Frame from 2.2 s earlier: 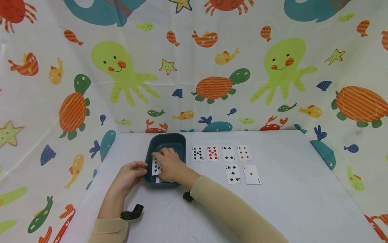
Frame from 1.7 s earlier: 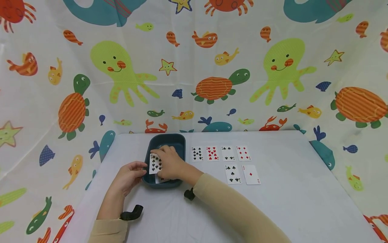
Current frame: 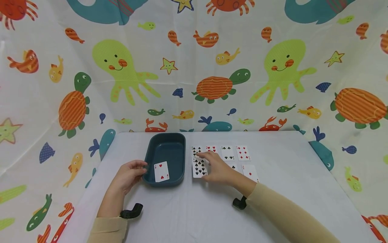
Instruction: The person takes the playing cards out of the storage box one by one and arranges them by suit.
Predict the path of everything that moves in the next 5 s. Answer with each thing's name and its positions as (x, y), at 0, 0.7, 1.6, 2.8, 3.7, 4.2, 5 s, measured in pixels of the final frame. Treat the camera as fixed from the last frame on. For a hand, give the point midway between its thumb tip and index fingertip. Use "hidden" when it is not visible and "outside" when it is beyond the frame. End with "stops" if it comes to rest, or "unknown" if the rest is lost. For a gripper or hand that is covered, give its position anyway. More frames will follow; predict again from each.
ten of spades playing card: (200, 167) (198, 174) stops
right hand: (195, 167) (192, 173) (184, 167) (154, 164) (150, 170) stops

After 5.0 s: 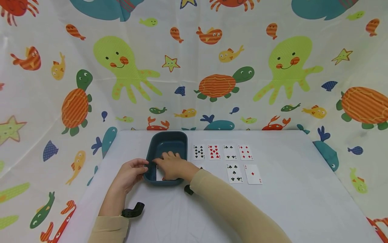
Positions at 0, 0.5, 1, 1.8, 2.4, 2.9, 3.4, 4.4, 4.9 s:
two of hearts playing card: (163, 170) (163, 171) (162, 171) (163, 171) (163, 171) (163, 170) (161, 166) (164, 164) (171, 162)
right hand: (153, 172) (153, 171) (152, 171) (153, 172) (153, 174) (152, 172) (150, 165) (154, 164) (161, 161)

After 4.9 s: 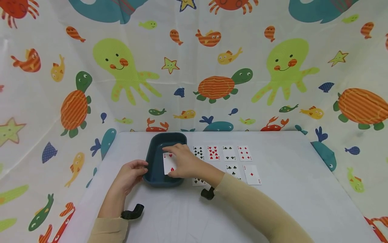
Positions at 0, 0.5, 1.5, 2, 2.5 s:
two of hearts playing card: (171, 163) (183, 167) (211, 171) (216, 173) (216, 174)
right hand: (161, 163) (173, 166) (202, 171) (208, 174) (208, 174)

